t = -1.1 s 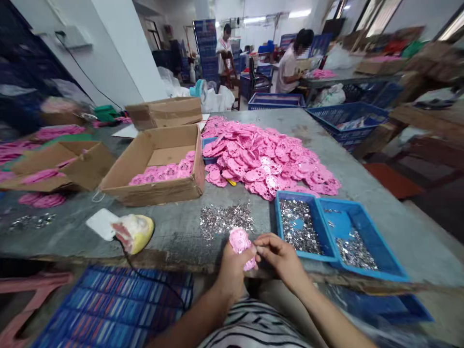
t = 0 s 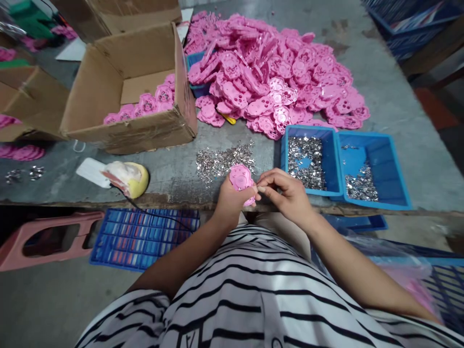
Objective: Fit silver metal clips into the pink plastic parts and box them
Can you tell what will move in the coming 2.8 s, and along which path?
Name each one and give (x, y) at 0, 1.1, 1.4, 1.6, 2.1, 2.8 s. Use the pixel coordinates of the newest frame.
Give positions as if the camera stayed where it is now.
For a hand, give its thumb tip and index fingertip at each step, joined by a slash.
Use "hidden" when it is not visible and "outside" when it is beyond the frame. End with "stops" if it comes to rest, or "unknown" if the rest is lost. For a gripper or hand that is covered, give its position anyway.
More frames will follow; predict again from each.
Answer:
pink plastic part: (242, 182) (241, 181) (237, 180) (239, 179) (248, 189) (252, 191)
left hand: (261, 188)/(249, 178) (255, 191)/(247, 180) (252, 190)/(241, 178) (255, 188)/(244, 179) (249, 174)/(253, 178) (255, 176)/(259, 183)

